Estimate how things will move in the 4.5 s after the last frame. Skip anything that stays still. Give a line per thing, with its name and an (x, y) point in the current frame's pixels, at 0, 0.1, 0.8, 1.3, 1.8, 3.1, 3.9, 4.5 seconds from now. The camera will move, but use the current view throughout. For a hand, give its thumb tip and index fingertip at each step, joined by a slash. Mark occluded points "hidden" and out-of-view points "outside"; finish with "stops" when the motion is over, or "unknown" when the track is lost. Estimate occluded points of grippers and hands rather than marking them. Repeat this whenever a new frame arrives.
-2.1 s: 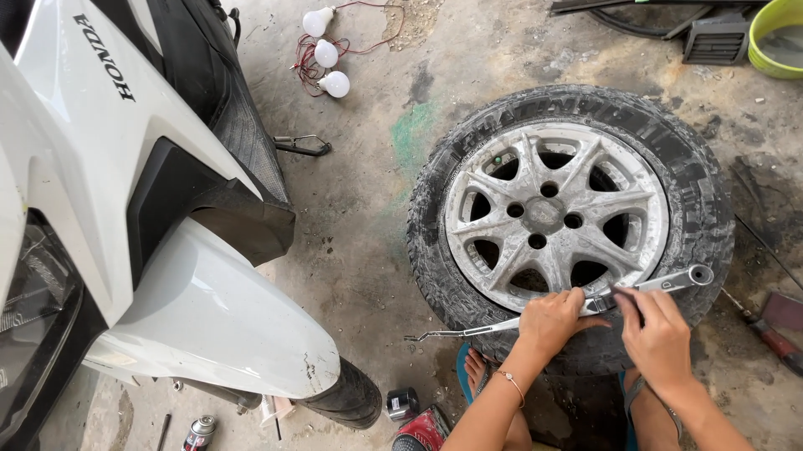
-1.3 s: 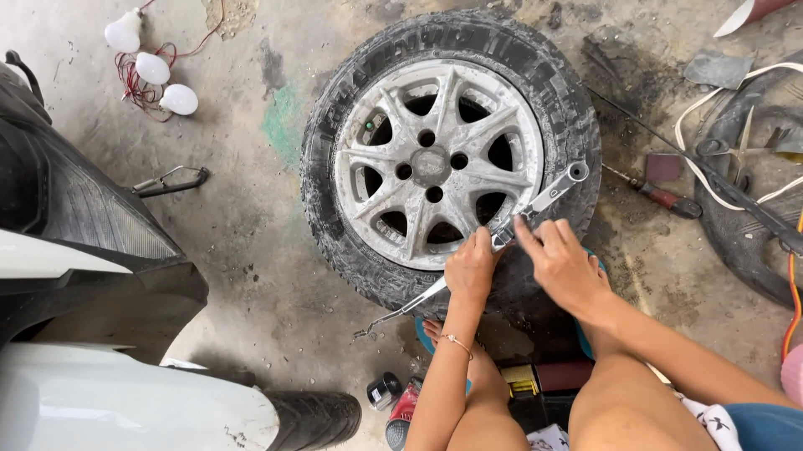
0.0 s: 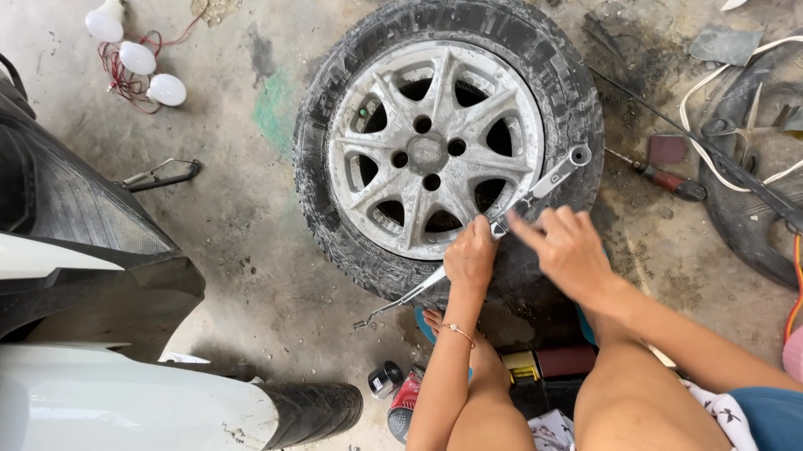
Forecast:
silver metal wiper arm: (477, 242) (476, 242) (477, 243) (476, 245) (480, 244) (455, 218) (408, 225) (457, 261)
small folded sandpaper piece: (514, 218) (524, 208) (559, 173) (566, 169) (564, 183) (582, 161) (557, 197) (618, 169)
left hand: (492, 228)/(482, 234) (488, 228)/(482, 233) (473, 221)/(482, 238) (477, 218)/(483, 237) (491, 225)/(485, 227) (478, 211)/(477, 209) (497, 239)/(461, 226) (547, 209)/(514, 237)
right hand: (543, 231)/(505, 218) (546, 223)/(518, 209) (596, 185)/(546, 165) (595, 190)/(552, 160) (587, 199)/(558, 187) (580, 170)/(577, 142) (555, 199)/(552, 181) (615, 172)/(619, 154)

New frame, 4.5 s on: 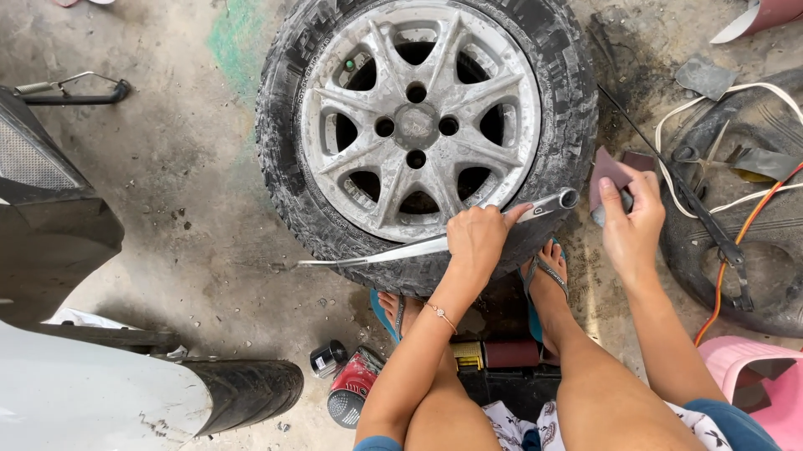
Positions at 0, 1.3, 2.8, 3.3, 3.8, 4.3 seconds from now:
silver metal wiper arm: (429, 247) (406, 220) (414, 228) (407, 237) (401, 233) (401, 230)
small folded sandpaper piece: (609, 179) (499, 146) (506, 147) (492, 156) (496, 143) (499, 141)
left hand: (530, 208)/(490, 231) (480, 174)/(463, 171) (491, 174)/(468, 176) (480, 171)/(462, 178) stops
right hand: (606, 182)/(611, 163) (516, 164)/(494, 150) (510, 176)/(506, 145) (521, 170)/(491, 155) (516, 153)/(499, 143) (518, 145)/(498, 141)

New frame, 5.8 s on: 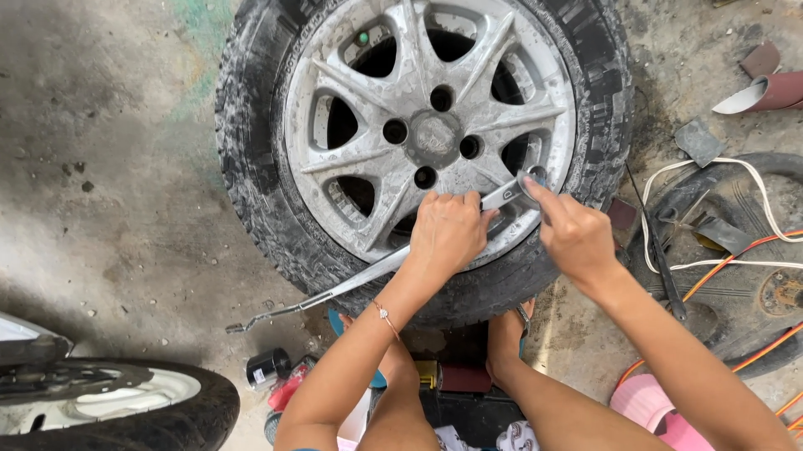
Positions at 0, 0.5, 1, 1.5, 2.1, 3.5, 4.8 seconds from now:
right hand: (550, 204)/(531, 186) (543, 201)/(530, 187) (545, 197)/(526, 180) (546, 194)/(527, 177) (540, 211)/(527, 191) (539, 224)/(530, 189) (542, 185)/(536, 166)

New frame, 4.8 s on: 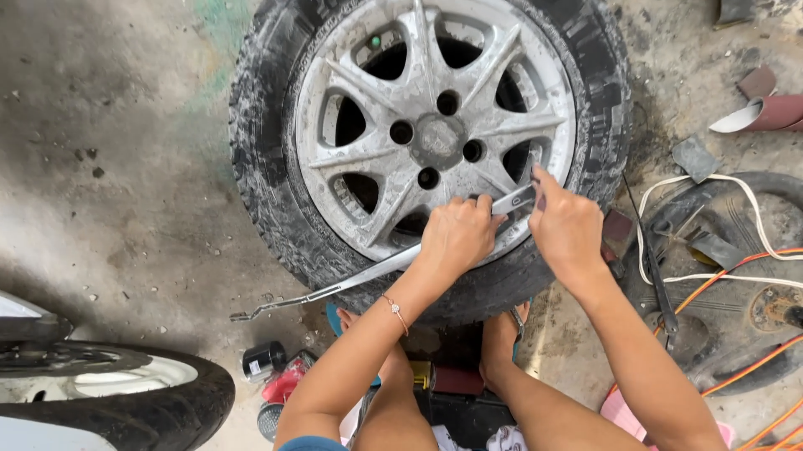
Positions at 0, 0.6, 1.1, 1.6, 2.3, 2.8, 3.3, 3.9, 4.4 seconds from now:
small folded sandpaper piece: (538, 185) (536, 190) (559, 160) (540, 177) (561, 165) (564, 160) (578, 161) (536, 183) (563, 167)
right hand: (542, 192)/(536, 173) (529, 198)/(527, 183) (560, 172)/(553, 161) (551, 191)/(538, 179) (567, 181)/(560, 175) (571, 179)/(566, 170) (581, 177)/(571, 161) (553, 197)/(536, 185) (568, 181)/(554, 168)

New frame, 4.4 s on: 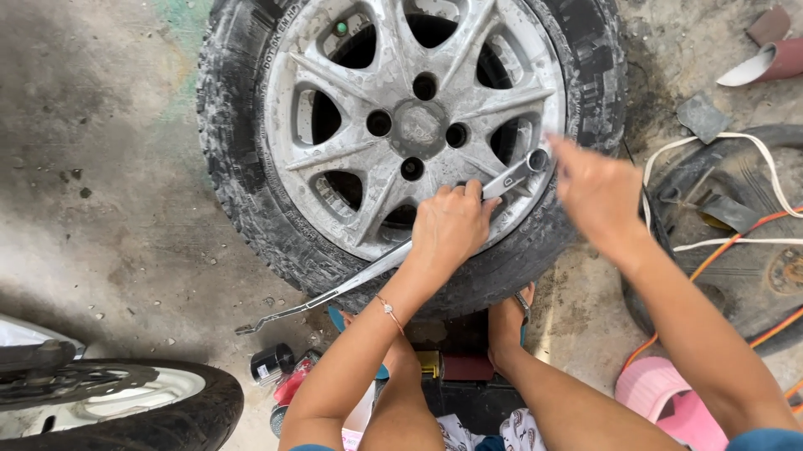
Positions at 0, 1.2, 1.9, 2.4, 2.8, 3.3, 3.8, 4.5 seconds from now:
small folded sandpaper piece: (555, 143) (540, 153) (551, 184) (562, 187) (544, 186) (530, 162) (514, 184) (527, 166)
right hand: (561, 158)/(545, 145) (551, 171)/(532, 159) (575, 225)/(539, 183) (586, 220)/(557, 195) (561, 211)/(538, 187) (543, 181)/(528, 162) (527, 210)/(509, 189) (536, 191)/(522, 168)

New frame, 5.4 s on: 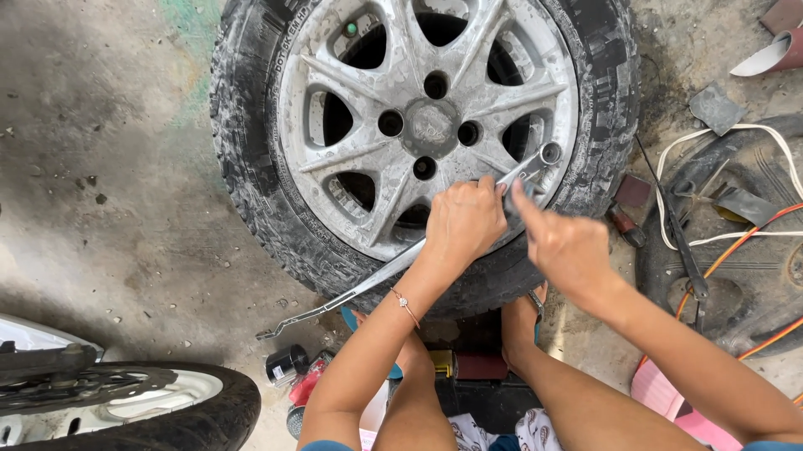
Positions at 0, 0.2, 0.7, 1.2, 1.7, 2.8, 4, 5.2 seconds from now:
small folded sandpaper piece: (521, 189) (540, 167) (543, 158) (541, 158) (537, 170) (543, 159) (520, 188) (533, 174)
right hand: (532, 213)/(514, 189) (551, 187)/(536, 167) (554, 180)/(537, 158) (559, 182)/(538, 160) (557, 192)/(533, 162) (561, 183)/(539, 159) (543, 213)/(513, 188) (549, 193)/(526, 170)

